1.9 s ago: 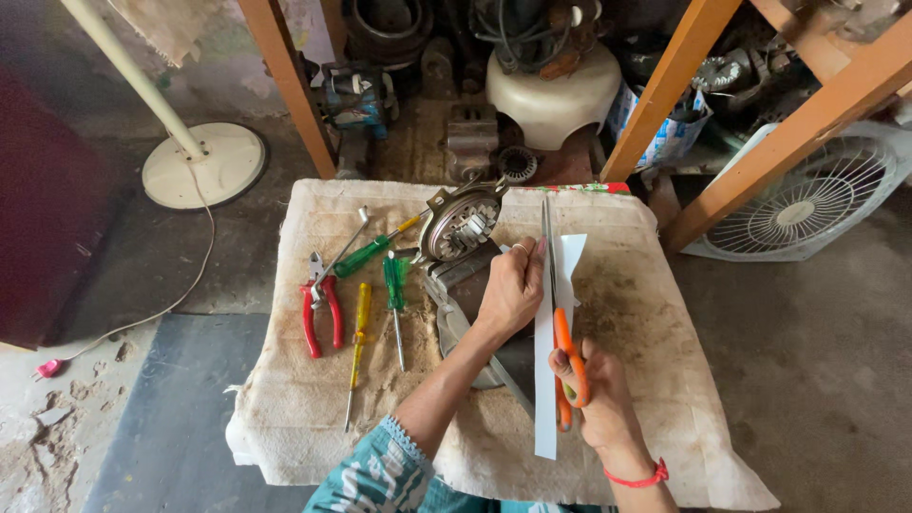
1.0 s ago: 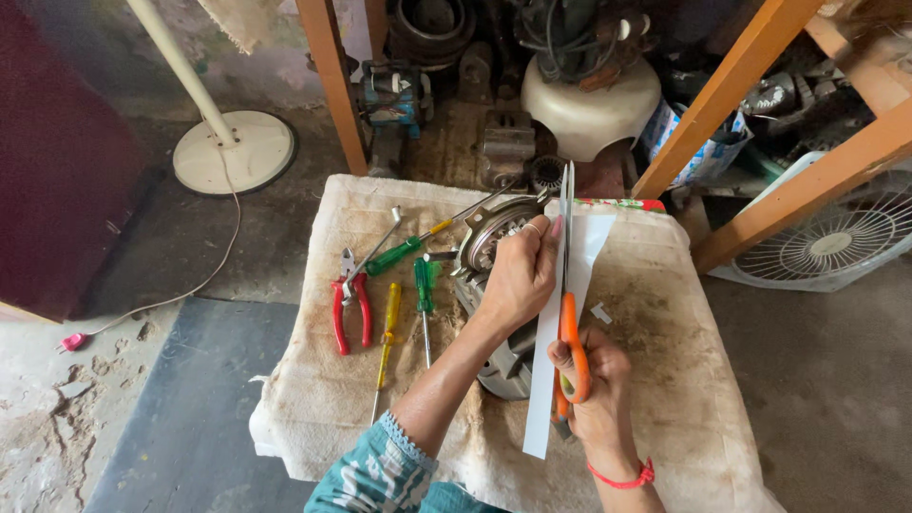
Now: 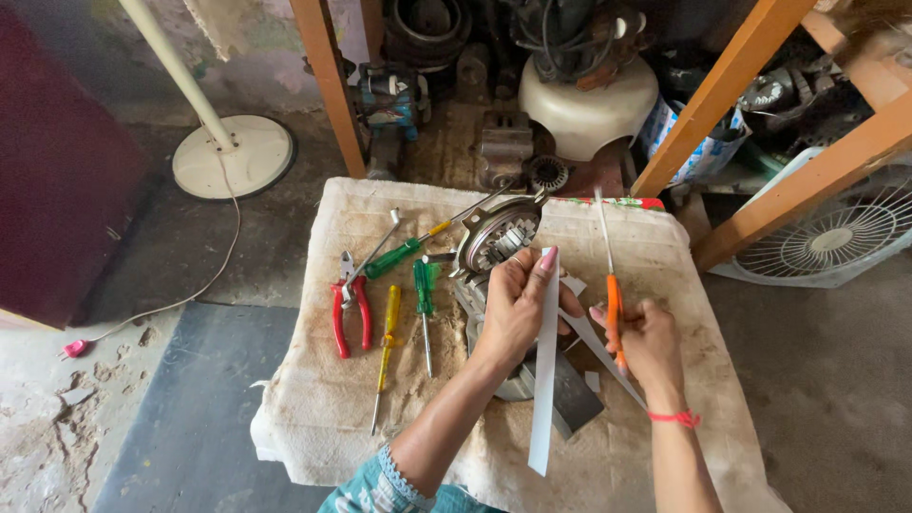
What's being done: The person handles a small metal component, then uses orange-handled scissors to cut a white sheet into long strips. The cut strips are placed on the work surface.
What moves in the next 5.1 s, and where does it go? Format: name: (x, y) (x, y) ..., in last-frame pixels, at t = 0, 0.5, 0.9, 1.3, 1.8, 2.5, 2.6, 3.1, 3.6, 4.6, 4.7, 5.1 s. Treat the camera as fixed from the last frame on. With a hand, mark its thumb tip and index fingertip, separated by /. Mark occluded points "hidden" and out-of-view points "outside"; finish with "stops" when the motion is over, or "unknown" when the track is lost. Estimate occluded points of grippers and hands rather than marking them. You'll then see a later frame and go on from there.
orange-handled scissors: (613, 282) (584, 307) stops
long white strip: (544, 362) (553, 345) (550, 296) (542, 324) (555, 315) (549, 289) (551, 292) (590, 290) (534, 284) (539, 295) (537, 313) (572, 333)
left hand: (549, 251)/(560, 276) (538, 245)/(550, 253) (541, 256)/(547, 247) (526, 237)/(542, 237) (513, 231)/(530, 227) (452, 287)/(461, 291) (464, 298)/(475, 306) (503, 304)/(503, 313) (494, 292)/(488, 303) (538, 312)/(532, 291) (532, 299)/(532, 292) (520, 276)/(516, 276)
right hand: (601, 316)/(622, 322) (582, 307)/(568, 305) (554, 280)/(555, 288) (536, 297)/(542, 301) (564, 311)/(559, 308) (619, 286)/(617, 287) (621, 284)/(618, 286) (686, 254)/(697, 253) (549, 301)/(548, 291) (555, 309)/(559, 298) (551, 321)/(552, 312) (589, 338)/(591, 323)

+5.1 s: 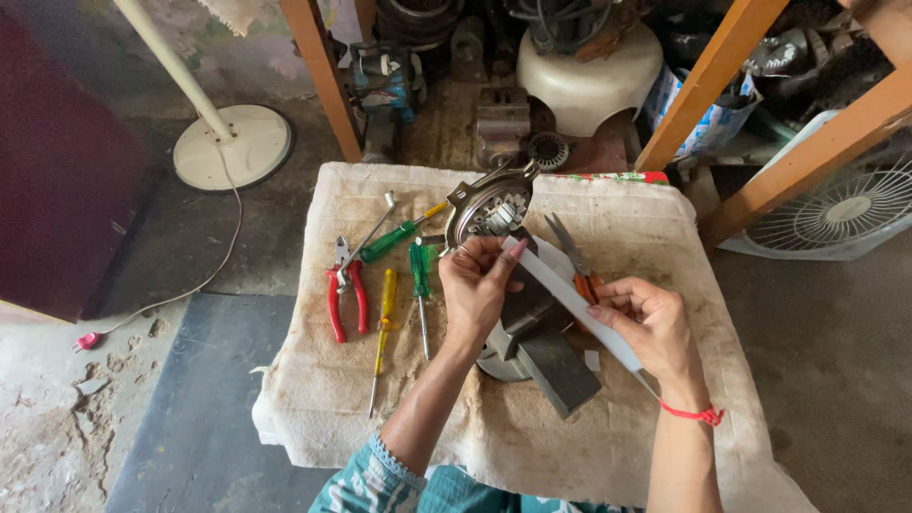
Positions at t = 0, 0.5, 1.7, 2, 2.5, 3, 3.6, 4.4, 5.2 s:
orange-handled scissors: (580, 274) (588, 272) (609, 310) (604, 308) (609, 311) (611, 316) (617, 325) (595, 335) (595, 335)
long white strip: (574, 302) (584, 329) (503, 325) (485, 337) (478, 337) (481, 335) (474, 331) (549, 294) (587, 239)
left hand: (518, 246)/(516, 246) (550, 261)/(552, 257) (551, 272)/(557, 273) (550, 274)/(557, 275) (556, 279)/(561, 277) (563, 280)/(561, 289) (566, 287)/(564, 294) (566, 211)/(576, 208) (525, 261)/(531, 247)
right hand: (593, 307)/(595, 292) (605, 312)/(625, 301) (633, 363)/(635, 311) (630, 360)/(627, 310) (627, 362)/(626, 310) (637, 367)/(632, 316) (638, 372)/(636, 325) (616, 329)/(614, 302) (566, 270)/(567, 271)

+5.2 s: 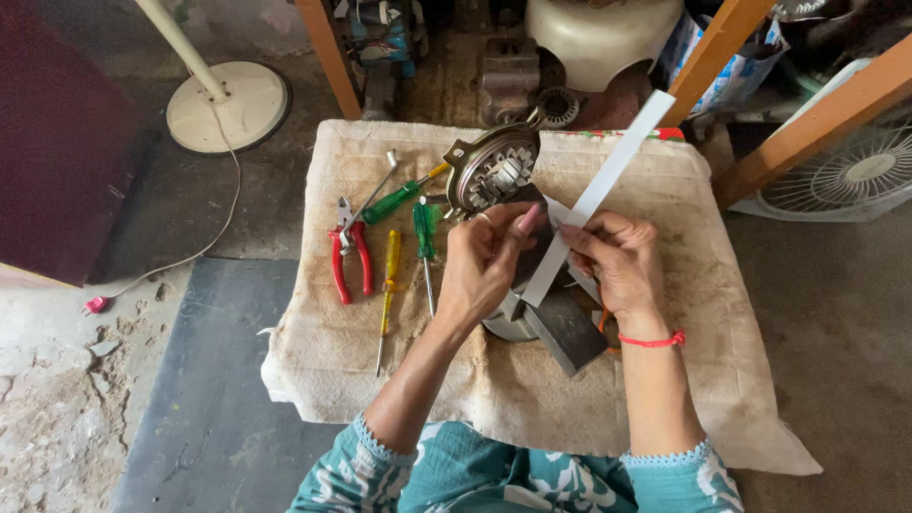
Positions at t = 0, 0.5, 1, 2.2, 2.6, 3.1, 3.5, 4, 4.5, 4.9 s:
long white strip: (591, 200) (577, 196) (566, 183) (562, 193) (557, 196) (587, 181) (545, 203) (542, 198) (540, 207) (538, 210)
tapered white sheet: (581, 278) (581, 278) (581, 278) (581, 278) (578, 230) (613, 216) (590, 233) (598, 227) (584, 225) (600, 201)
left hand: (526, 224)/(532, 209) (548, 279)/(548, 271) (544, 264)/(545, 251) (557, 229)/(539, 256) (552, 226)/(532, 248) (565, 230)/(554, 245) (541, 238)/(542, 241) (536, 236)/(536, 236) (533, 237)/(529, 246) (534, 239)/(529, 250)
right hand: (568, 234)/(570, 234) (568, 227)/(559, 229) (600, 247)/(568, 243) (605, 238)/(608, 232) (567, 260)/(591, 249) (625, 217)/(630, 226) (590, 221)/(592, 225) (577, 223)/(582, 240) (576, 211)/(593, 216) (595, 183)/(600, 203)

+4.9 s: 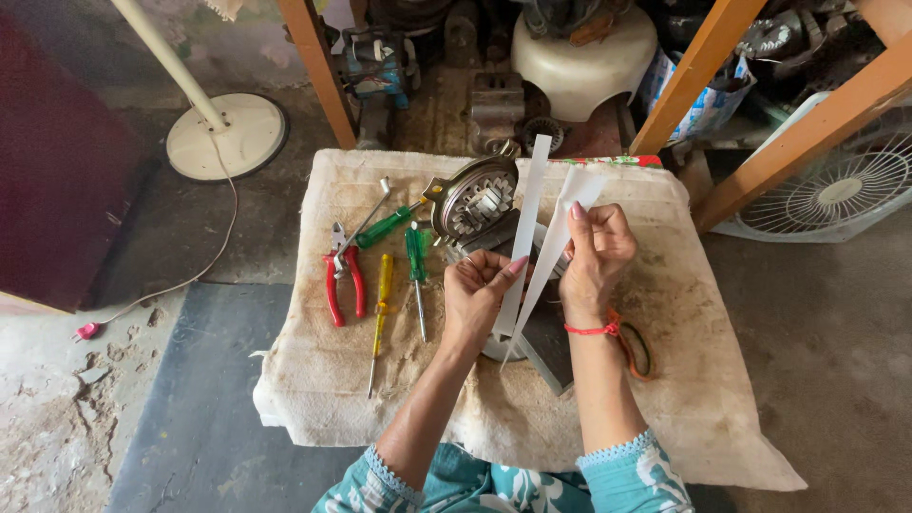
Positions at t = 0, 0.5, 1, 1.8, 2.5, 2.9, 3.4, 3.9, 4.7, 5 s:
orange-handled scissors: (621, 331) (621, 331) (621, 331) (621, 331) (621, 331) (621, 331) (600, 305) (600, 314) (622, 332) (634, 348)
long white strip: (524, 232) (522, 231) (524, 232) (519, 232) (525, 247) (518, 223) (528, 205) (532, 213) (537, 195) (526, 198)
tapered white sheet: (559, 228) (567, 226) (547, 240) (553, 230) (569, 249) (582, 247) (663, 227) (649, 212) (662, 205) (649, 193)
left hand: (521, 260)/(516, 271) (517, 260)/(514, 267) (520, 261)/(515, 272) (514, 256)/(510, 266) (529, 280)/(509, 225) (540, 245)/(551, 248) (570, 240)/(564, 244) (575, 238)/(570, 238) (574, 240)/(572, 241) (568, 239)/(569, 231)
right hand: (577, 207)/(582, 226) (584, 202)/(595, 225) (558, 226)/(568, 231) (581, 235)/(569, 236) (593, 255)/(591, 260) (617, 250)/(602, 254) (608, 335)/(632, 302) (621, 346)/(620, 336) (642, 380)/(631, 346) (639, 416)/(632, 373)

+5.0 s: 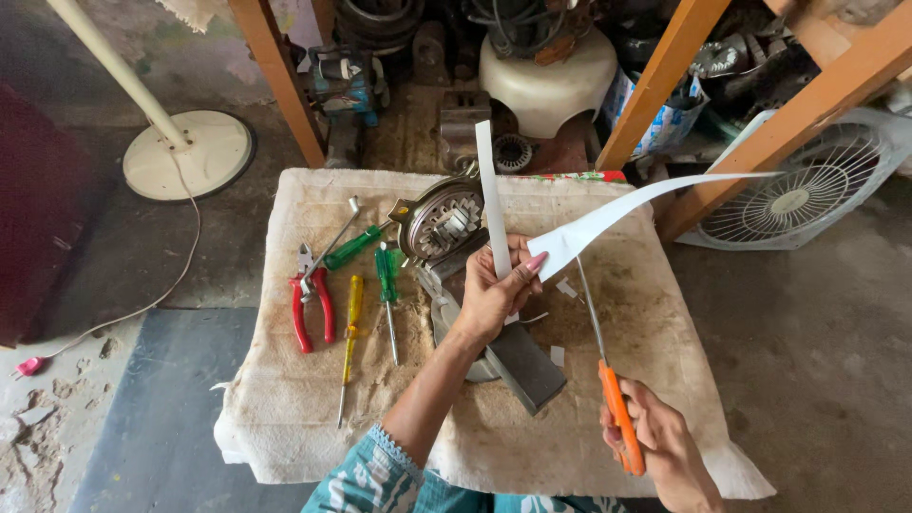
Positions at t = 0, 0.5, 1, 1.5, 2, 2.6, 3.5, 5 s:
orange-handled scissors: (604, 365) (561, 323) (562, 320) (565, 322) (566, 324) stops
long white strip: (494, 219) (503, 218) (505, 217) (506, 217) (509, 217) (514, 218) (523, 226) (522, 222)
right hand: (613, 432)/(605, 388) (575, 376)/(564, 350) (580, 375)/(575, 354) (586, 375)/(580, 374) (589, 374)/(579, 371) (592, 378)/(581, 375) (587, 378)/(581, 379) (577, 380)/(582, 382)

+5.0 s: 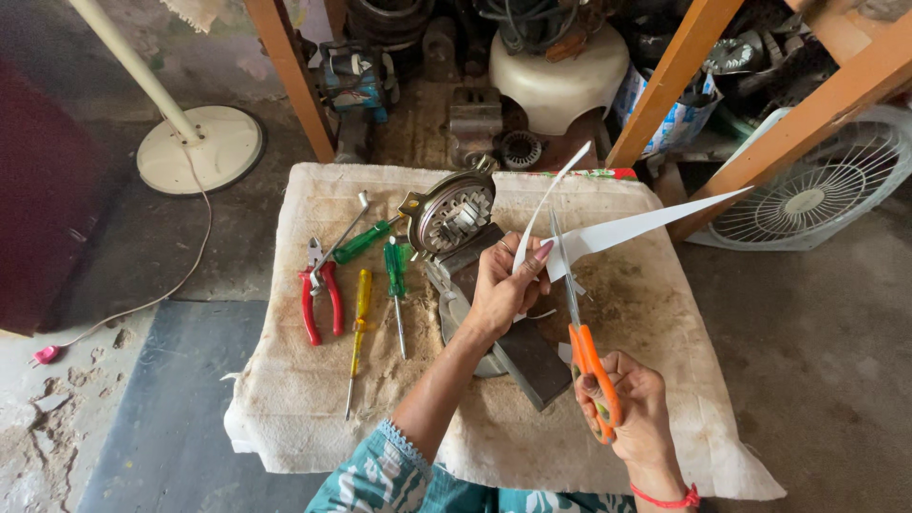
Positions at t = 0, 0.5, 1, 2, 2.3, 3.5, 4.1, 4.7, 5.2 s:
orange-handled scissors: (577, 325) (573, 323) (569, 320) (609, 299) (598, 231) (610, 269) (589, 312) (579, 327) (584, 325)
long white strip: (532, 221) (519, 216) (522, 217) (529, 209) (541, 214) (532, 226) (547, 229) (499, 233) (510, 236)
tapered white sheet: (620, 231) (615, 244) (603, 245) (563, 298) stops
small white rectangular piece: hidden hidden hidden (558, 262) (562, 264) (563, 263) (543, 250) (542, 265) (547, 273)
left hand: (542, 250)/(545, 255) (543, 254)/(544, 263) (545, 253)/(544, 265) (547, 252)/(543, 256) (551, 262)/(547, 263) (546, 257)/(552, 258) (540, 264)/(536, 238) (530, 265)/(539, 263) (537, 273)/(547, 265)
right hand: (584, 378)/(590, 381) (576, 374)/(582, 376) (581, 368)/(590, 376) (589, 356)/(603, 345) (583, 284)/(610, 270) (586, 316)/(600, 291) (593, 365)/(600, 328) (573, 384)/(596, 341) (583, 382)/(598, 340)

